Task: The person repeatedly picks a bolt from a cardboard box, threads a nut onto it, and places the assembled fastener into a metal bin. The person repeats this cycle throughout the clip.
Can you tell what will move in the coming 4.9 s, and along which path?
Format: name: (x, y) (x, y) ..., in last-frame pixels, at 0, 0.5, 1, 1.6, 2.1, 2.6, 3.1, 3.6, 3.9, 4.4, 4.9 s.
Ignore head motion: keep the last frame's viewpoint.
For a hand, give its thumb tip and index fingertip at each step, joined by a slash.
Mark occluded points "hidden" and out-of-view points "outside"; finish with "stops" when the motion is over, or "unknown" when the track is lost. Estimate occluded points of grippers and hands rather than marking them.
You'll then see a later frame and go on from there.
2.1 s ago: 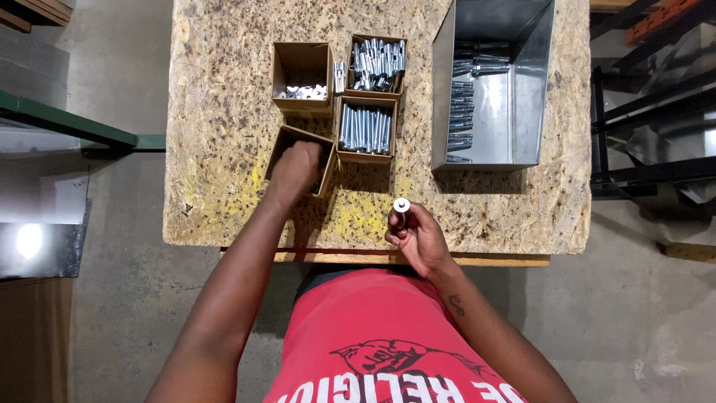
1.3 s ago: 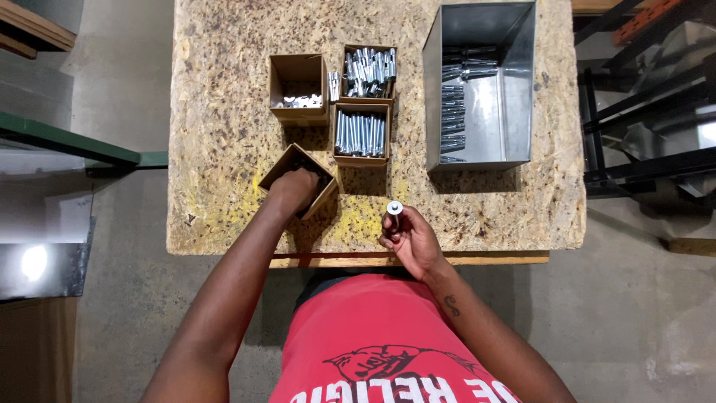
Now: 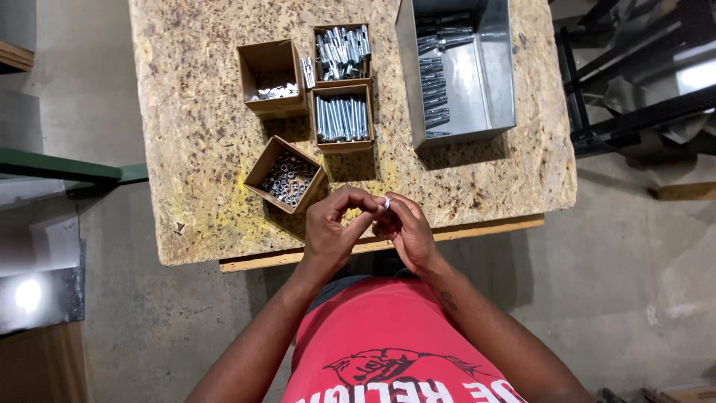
sleeved bolt with washer: (385, 206) (394, 217) (394, 226) (402, 223) (390, 218) (390, 213) (389, 214) (396, 216) (398, 214) (399, 212) (391, 208)
steel hex nut: (379, 205) (386, 216) (392, 227) (391, 222) (390, 218) (389, 213) (388, 216) hidden hidden hidden (392, 205)
left hand: (379, 210)/(376, 205) (391, 221)/(394, 212) (395, 224)/(395, 216) (403, 220)/(403, 210) (392, 210)/(393, 210) (386, 202)/(386, 205) (389, 213)/(384, 208) (390, 218)/(393, 213) (395, 218)/(398, 211) (393, 214)/(401, 208) (399, 217)/(393, 191)
right hand: (387, 200)/(380, 205) (395, 209)/(391, 220) (395, 222)/(384, 221) (398, 214)/(385, 214) (393, 212)/(381, 213) (394, 203)/(384, 209) (392, 204)/(386, 216) (398, 203)/(385, 214) (395, 201)/(379, 205) (398, 202)/(383, 206) (391, 201)/(385, 208)

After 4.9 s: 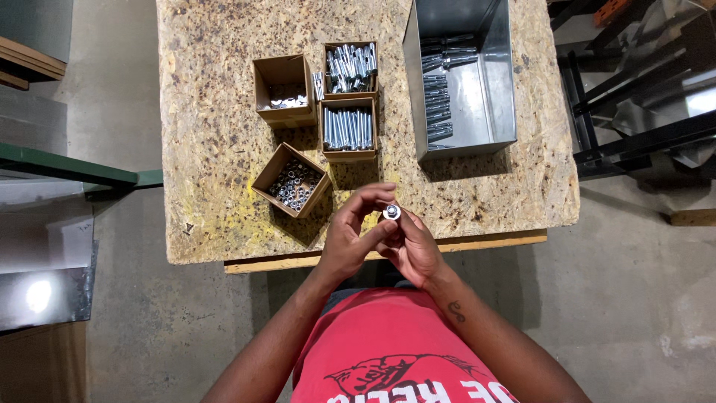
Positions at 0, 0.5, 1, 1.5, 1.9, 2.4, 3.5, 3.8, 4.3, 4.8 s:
sleeved bolt with washer: (392, 215) (387, 215) (386, 211) (385, 212) (392, 215) (386, 232) (456, 69) (458, 58) (463, 62) (463, 62)
steel hex nut: (392, 210) (387, 210) (386, 207) (385, 209) (391, 211) (386, 230) hidden hidden hidden hidden
left hand: (396, 221)/(392, 196) (380, 208)/(396, 194) (377, 205)/(381, 182) (392, 214)/(384, 196) (384, 204)/(390, 201) (383, 216)/(390, 218) (309, 203)/(308, 195) (310, 200)/(310, 193) (314, 197)/(315, 190) (321, 184)/(320, 175)
right hand: (392, 208)/(386, 214) (385, 202)/(377, 209) (385, 198)/(378, 209) (387, 202)/(378, 211) (394, 202)/(380, 209) (383, 218)/(377, 234) (459, 69)/(453, 73) (463, 64)/(460, 65) (435, 80)/(434, 75) (360, 150)/(355, 141)

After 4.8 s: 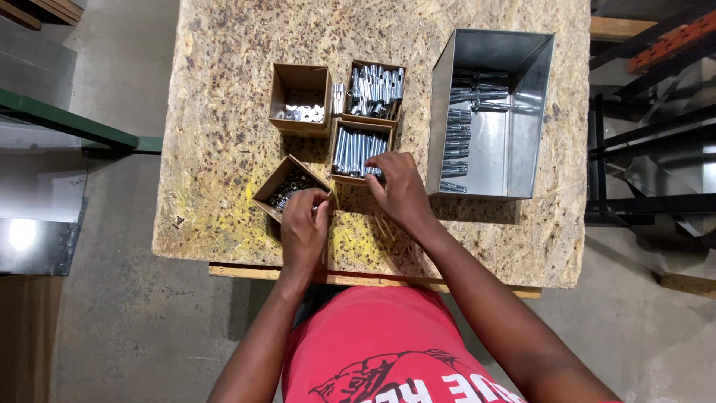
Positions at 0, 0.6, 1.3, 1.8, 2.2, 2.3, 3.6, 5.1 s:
steel bolt: hidden hidden (358, 146) (406, 110) (401, 147) (400, 149) (396, 193) (390, 228)
metal anchor sleeve: hidden hidden hidden (356, 111) (359, 121) (358, 125) (396, 190) (391, 230)
left hand: (323, 205)/(324, 196) (334, 141)/(336, 135) (355, 94)/(362, 77) (352, 116)/(350, 77) (351, 123)/(345, 97) (357, 129)/(352, 103) (321, 118)/(318, 112) (378, 214)/(377, 221)
right hand: (369, 177)/(366, 166) (351, 169)/(351, 148) (366, 157)/(366, 143) (415, 117)/(412, 102) (387, 139)/(387, 128) (389, 142)/(387, 133) (398, 188)/(395, 184) (394, 218)/(391, 222)

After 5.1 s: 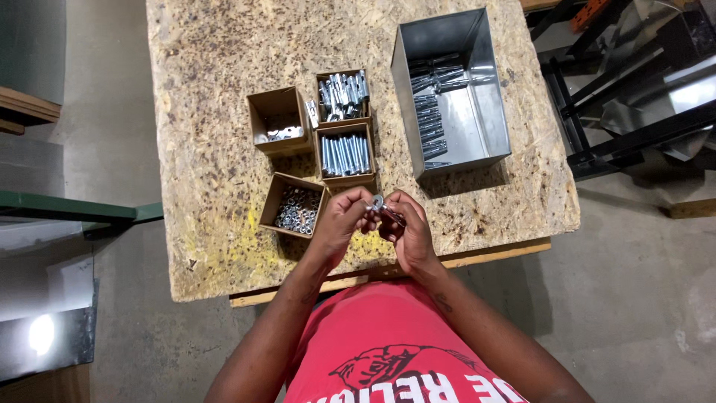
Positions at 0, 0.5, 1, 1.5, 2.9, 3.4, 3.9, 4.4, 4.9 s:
steel bolt: (387, 214) (397, 236) (419, 249) (423, 244) (443, 242) (439, 246) (438, 247) (434, 249) (431, 250)
metal anchor sleeve: (389, 216) (397, 241) (420, 254) (424, 249) (444, 247) hidden hidden hidden hidden
flat steel washer: (376, 203) (396, 228) (420, 241) (422, 237) (442, 236) (436, 241) (434, 242) (431, 246) (428, 247)
steel hex nut: hidden hidden hidden hidden hidden (400, 215) (438, 243) (438, 250) (432, 250)
left hand: (372, 202)/(374, 209) (343, 200)/(338, 206) (301, 201)/(303, 203) (316, 204)/(309, 206) (329, 205)/(318, 203) (400, 212)/(395, 198) (436, 243)/(431, 229) (438, 246)/(441, 239) (425, 245)/(436, 243)
right hand: (388, 203)/(387, 209) (398, 225)/(396, 230) (425, 242)/(416, 247) (428, 240)/(420, 244) (452, 240)/(440, 244) (444, 245)/(435, 247) (443, 246)/(433, 249) (442, 249)/(434, 252) (435, 246)/(429, 247)

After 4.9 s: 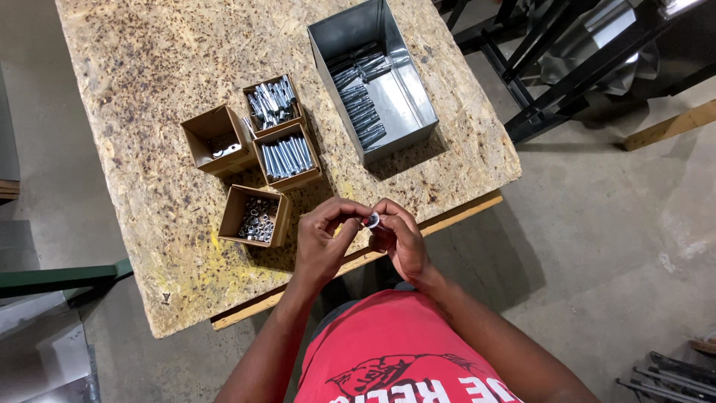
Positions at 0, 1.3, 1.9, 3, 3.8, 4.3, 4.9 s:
steel bolt: (377, 223) (367, 220) (358, 233) (343, 219) (346, 213) (348, 204) (358, 201)
flat steel washer: (374, 221) hidden hidden (340, 214) (345, 206) (346, 198) (354, 196)
steel hex nut: (368, 219) (358, 216) (348, 231) (334, 213) (339, 204) (343, 195) (351, 194)
left hand: (361, 216)/(369, 212) (355, 213)/(352, 206) (346, 224)/(348, 216) (328, 215)/(330, 205) (326, 197)/(336, 188) (331, 191)/(342, 178) (344, 188)/(344, 184)
right hand: (380, 218)/(376, 221) (369, 217)/(365, 226) (357, 227)/(345, 226) (348, 217)/(341, 220) (355, 207)/(338, 203) (357, 200)/(338, 196) (361, 199)/(343, 201)

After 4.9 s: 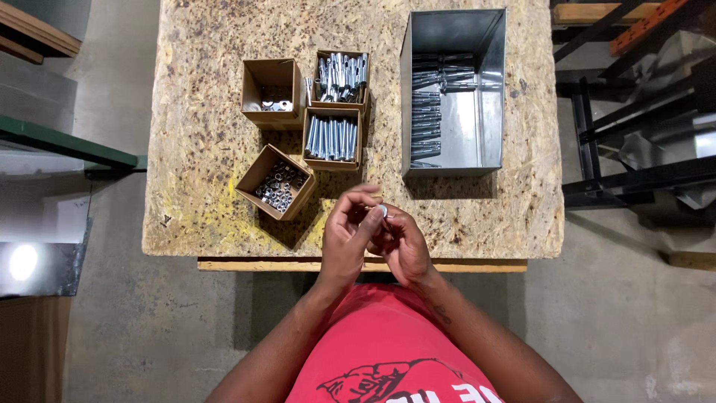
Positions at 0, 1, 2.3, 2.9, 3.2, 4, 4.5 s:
cardboard box of nuts: (275, 184) (273, 172) (261, 144) (252, 139) stops
steel bolt: (384, 217) (460, 118) (457, 96) stops
flat steel washer: (381, 210) (457, 114) hidden hidden hidden hidden hidden
steel hex nut: (380, 210) (456, 113) hidden hidden hidden hidden hidden
steel bolt: hidden hidden hidden hidden (355, 169) (368, 181) (347, 143)
left hand: (376, 207)/(378, 200) (289, 198)/(293, 196) (310, 145)/(305, 134) (321, 127)/(322, 134) (349, 146)/(351, 156) (367, 75)/(363, 74) (326, 94)/(337, 107)
right hand: (387, 216)/(369, 210) (462, 126)/(456, 119) (425, 120)/(427, 109) (331, 163)/(335, 153) (360, 143)/(351, 137) (367, 170)/(360, 163) (347, 143)/(350, 130)

